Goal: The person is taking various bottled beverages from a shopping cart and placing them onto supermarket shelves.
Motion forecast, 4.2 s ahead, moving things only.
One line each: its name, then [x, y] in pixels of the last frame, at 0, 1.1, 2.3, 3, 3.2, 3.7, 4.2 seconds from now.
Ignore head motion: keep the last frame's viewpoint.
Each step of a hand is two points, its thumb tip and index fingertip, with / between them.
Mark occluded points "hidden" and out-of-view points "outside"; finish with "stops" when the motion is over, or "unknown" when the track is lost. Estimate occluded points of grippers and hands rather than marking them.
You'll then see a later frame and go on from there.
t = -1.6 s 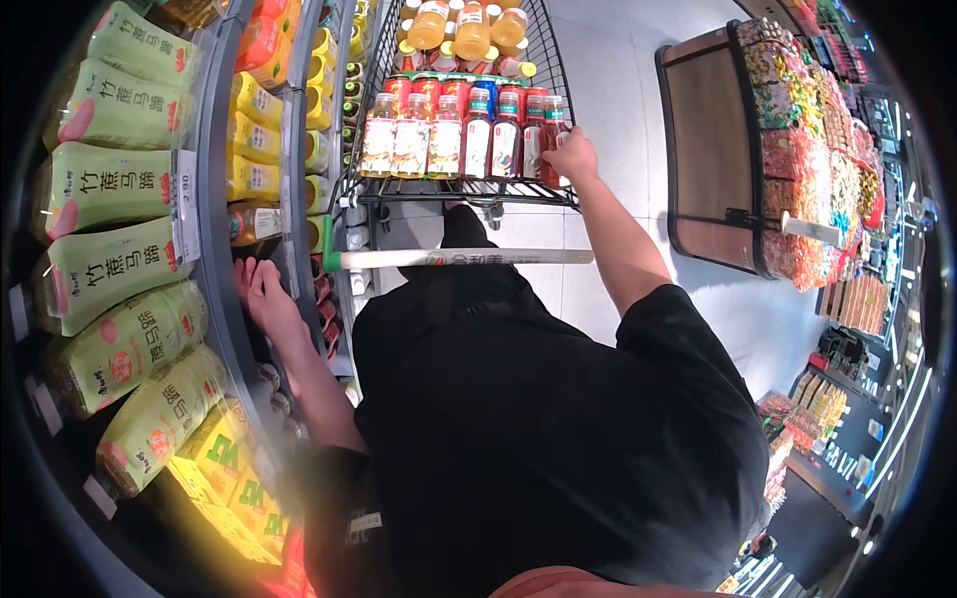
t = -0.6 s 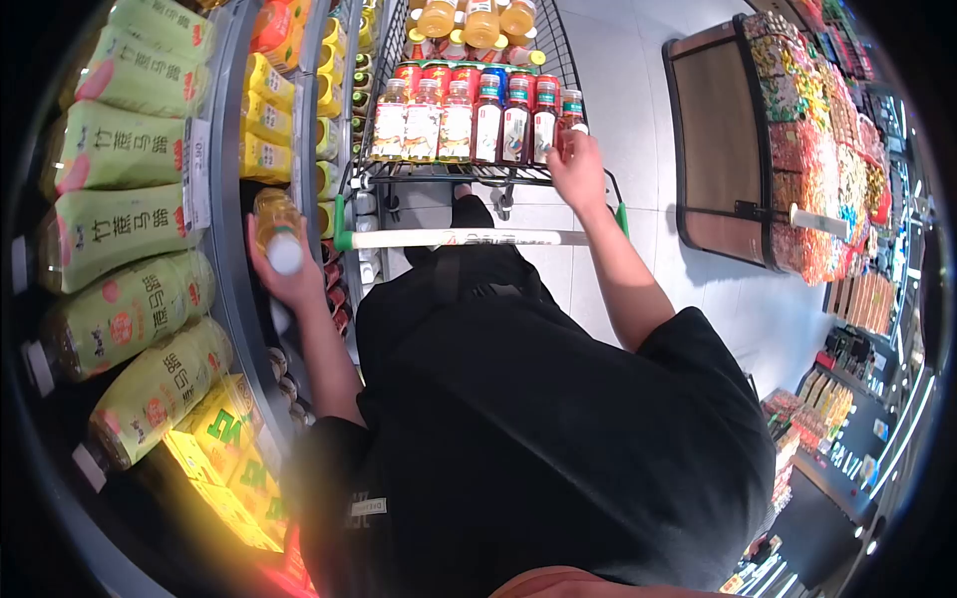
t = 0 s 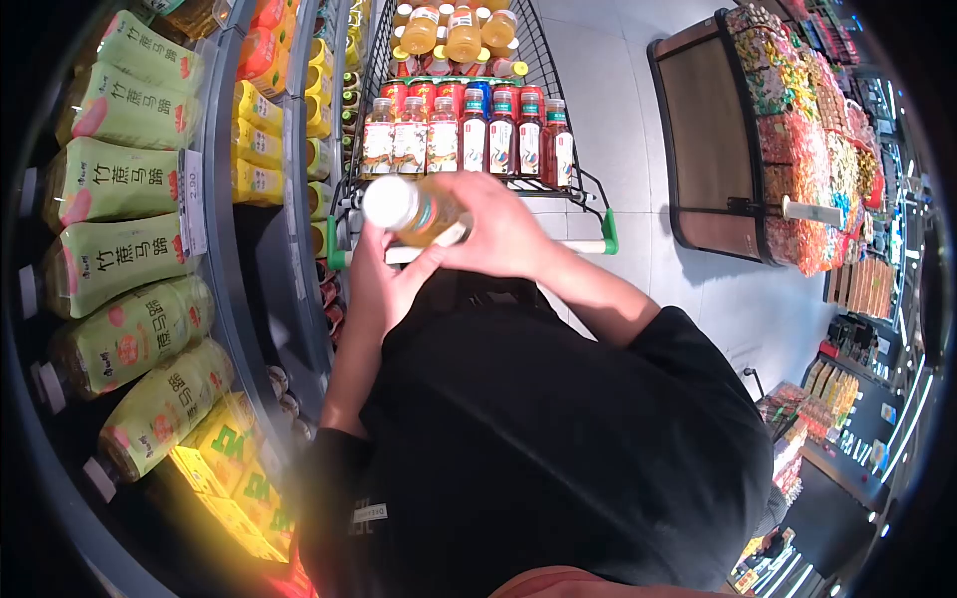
amber tea bottle with white cap: [416, 211] [529, 126] [538, 52] stops
yellow honey citron drink bottle: [257, 184] [260, 181] [450, 78] [502, 73] [499, 66] [501, 63] [504, 50]
left hand: [440, 247]/[395, 189] [261, 169]/[243, 182] [450, 64]/[429, 56] [253, 161]/[254, 180] [253, 175]/[228, 201] [258, 149]/[218, 170] [268, 140]/[236, 152]
right hand: [437, 249]/[435, 177] [518, 154]/[553, 124] [467, 98]/[463, 75] [513, 57]/[521, 62] [492, 44]/[503, 37] [493, 66]/[497, 51] [503, 64]/[505, 54]

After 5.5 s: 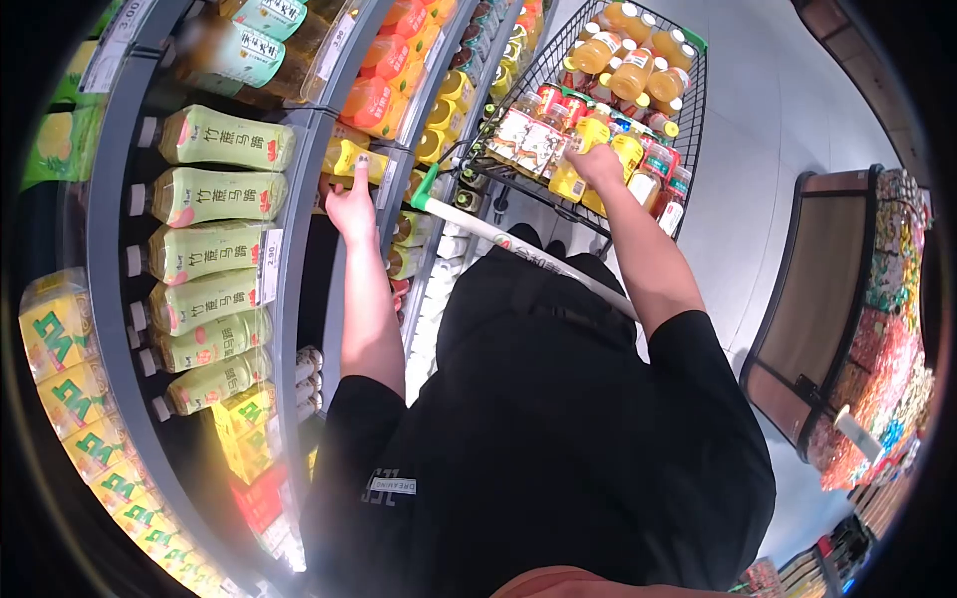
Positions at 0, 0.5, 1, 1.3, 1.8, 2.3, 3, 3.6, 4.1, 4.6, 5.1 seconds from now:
yellow honey citron drink bottle: [354, 160] [354, 170] [484, 194] [506, 137] [557, 149] [556, 139] stops
yellow honey citron drink bottle: hidden hidden [334, 195] [334, 195] [334, 195] [332, 204] [614, 185] [661, 198] [662, 200] [676, 186] [676, 186]
yellow honey citron drink bottle: hidden hidden [341, 167] [341, 167] [341, 167] [341, 167] [341, 167] [341, 167] [341, 169] [368, 198] [523, 222]
left hand: [361, 163]/[333, 159] [375, 172]/[348, 164] [504, 227]/[480, 178] [428, 217]/[407, 191] [334, 209]/[308, 216] [343, 207]/[321, 202] [528, 220]/[517, 162] [318, 214]/[299, 218] [321, 149]/[305, 149] [395, 209]/[342, 205] [541, 256]/[508, 175]
right hand: [566, 152]/[589, 165] [580, 173]/[597, 177] [510, 228]/[510, 173] [508, 153]/[525, 127] [535, 131]/[571, 115] [573, 166]/[584, 159] [601, 217]/[616, 179] [650, 203]/[679, 196] [664, 204]/[688, 197] [647, 200]/[660, 187] [546, 270]/[551, 212]

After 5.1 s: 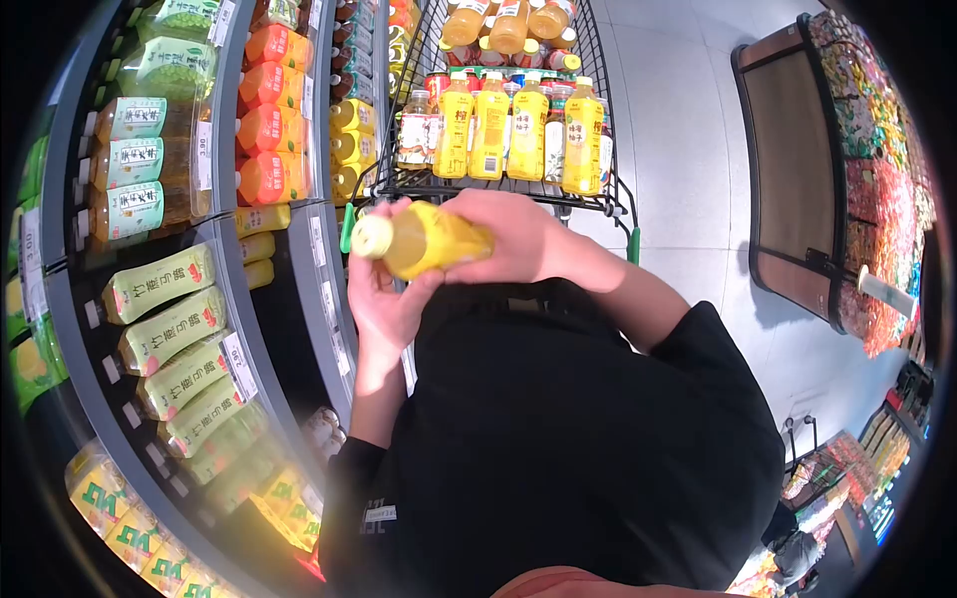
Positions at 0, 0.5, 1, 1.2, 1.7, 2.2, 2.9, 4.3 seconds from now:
yellow honey citron drink bottle: [582, 141] [582, 141] [582, 141] [582, 141] [582, 141] [582, 141] [595, 139] [549, 124]
yellow honey citron drink bottle: [423, 239] [538, 130] [544, 139] [544, 138] [509, 116] stops
yellow honey citron drink bottle: [262, 218] [262, 218] [262, 218] [266, 218] [268, 226] [384, 201] [506, 133] [468, 167]
left hand: [441, 272]/[379, 208] [370, 249]/[363, 232] [263, 233]/[261, 234] [240, 211]/[239, 218] [284, 217]/[249, 230] [390, 210]/[334, 191] [516, 132]/[489, 103] [496, 200]/[480, 170]
right hand: [456, 281]/[441, 220] [525, 137]/[560, 106] [529, 139]/[563, 104] [537, 142]/[566, 110] [574, 163]/[590, 144] [579, 159]/[597, 139] [585, 194]/[599, 176] [546, 129]/[572, 115]

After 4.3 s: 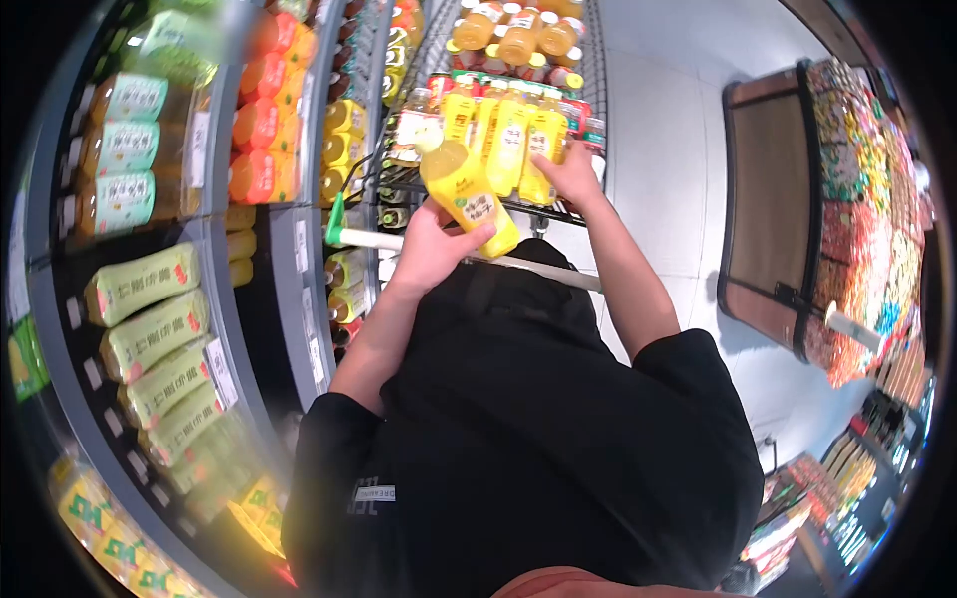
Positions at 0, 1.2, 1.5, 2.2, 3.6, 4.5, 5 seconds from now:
yellow honey citron drink bottle: [543, 151] [264, 240] [254, 255] [249, 236] [261, 222] stops
yellow honey citron drink bottle: [507, 142] [507, 142] [507, 142] [507, 142] [502, 138] [375, 196] [328, 224]
yellow honey citron drink bottle: [468, 194] [260, 258] hidden hidden hidden hidden hidden
left hand: [492, 230]/[478, 197] [270, 252]/[262, 247] [267, 241]/[256, 235] [250, 243]/[242, 236] [270, 231]/[279, 222] [357, 234]/[361, 202] [334, 238]/[345, 203]
right hand: [540, 156]/[566, 144] [287, 258]/[250, 221] [267, 265]/[238, 237] [263, 251]/[248, 215] [481, 146]/[503, 142] [374, 237]/[372, 187] [498, 145]/[530, 131]

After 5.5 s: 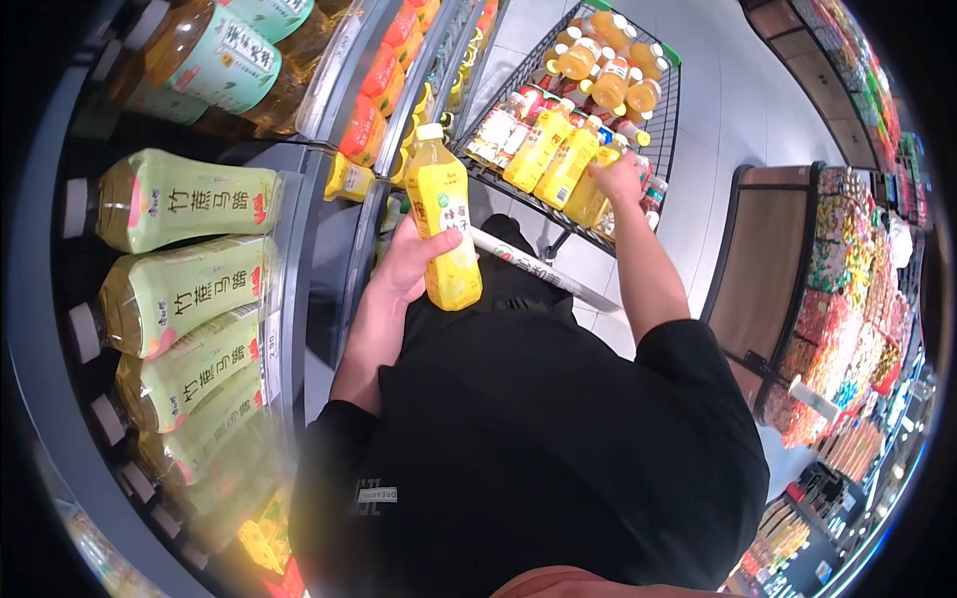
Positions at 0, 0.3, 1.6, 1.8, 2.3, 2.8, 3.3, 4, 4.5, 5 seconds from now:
yellow honey citron drink bottle: [595, 184] [596, 183] [327, 247] [327, 243] [332, 231] [337, 219] stops
yellow honey citron drink bottle: [568, 164] [568, 164] [568, 164] [568, 164] [568, 164] [568, 164] [568, 164] [587, 163] [549, 168] [446, 214]
yellow honey citron drink bottle: [444, 221] [410, 223] hidden hidden hidden hidden hidden hidden hidden hidden
left hand: [457, 236]/[458, 202] [443, 249]/[422, 206] [302, 267]/[274, 256] [301, 269]/[270, 262] [294, 267]/[268, 260] [285, 259]/[272, 251] [299, 225]/[298, 216] [295, 226]/[300, 213] [344, 260]/[345, 245] [467, 241]/[460, 206]
right hand: [592, 168]/[630, 160] [594, 168]/[629, 158] [344, 249]/[305, 234] [339, 248]/[313, 227] [309, 242]/[298, 219] [329, 238]/[316, 217] [577, 164]/[590, 165] [574, 174]/[578, 162] [541, 203]/[539, 166] [495, 233]/[474, 193]

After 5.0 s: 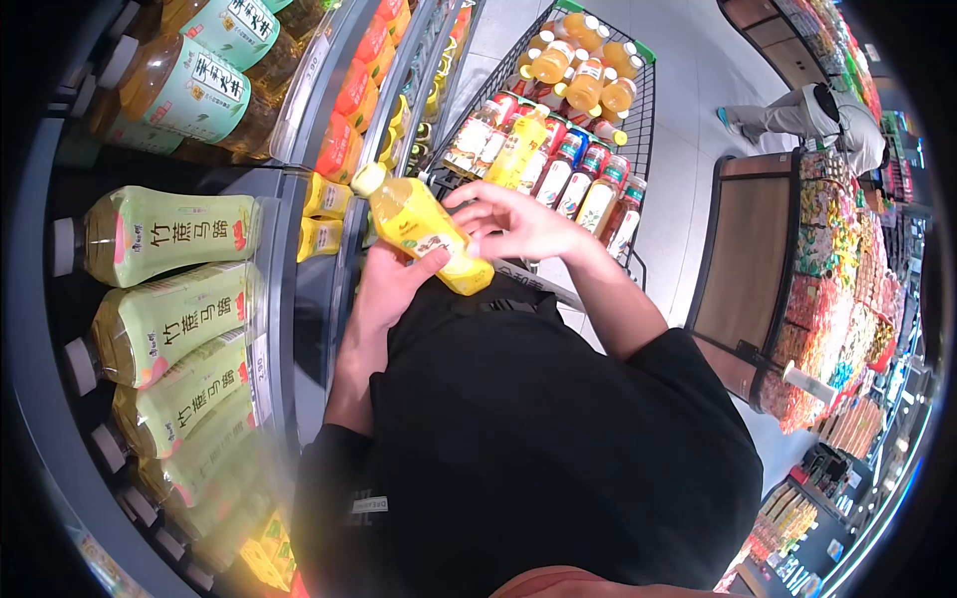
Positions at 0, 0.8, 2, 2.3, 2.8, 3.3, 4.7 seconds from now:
yellow honey citron drink bottle: [423, 229] [348, 316] hidden hidden hidden hidden hidden
yellow honey citron drink bottle: [517, 149] [516, 155] [325, 336] [324, 324] [311, 305] [306, 301] [310, 265]
left hand: [445, 254]/[437, 219] [345, 316]/[323, 298] [259, 311]/[247, 308] [250, 299]/[241, 294] [245, 307]/[239, 301] [258, 304]/[255, 295] [294, 304]/[289, 298]
right hand: [472, 245]/[449, 206] [506, 144]/[550, 132] [330, 341]/[294, 324] [333, 330]/[298, 312] [322, 321]/[296, 292] [303, 317]/[290, 292] [500, 295]/[524, 297]

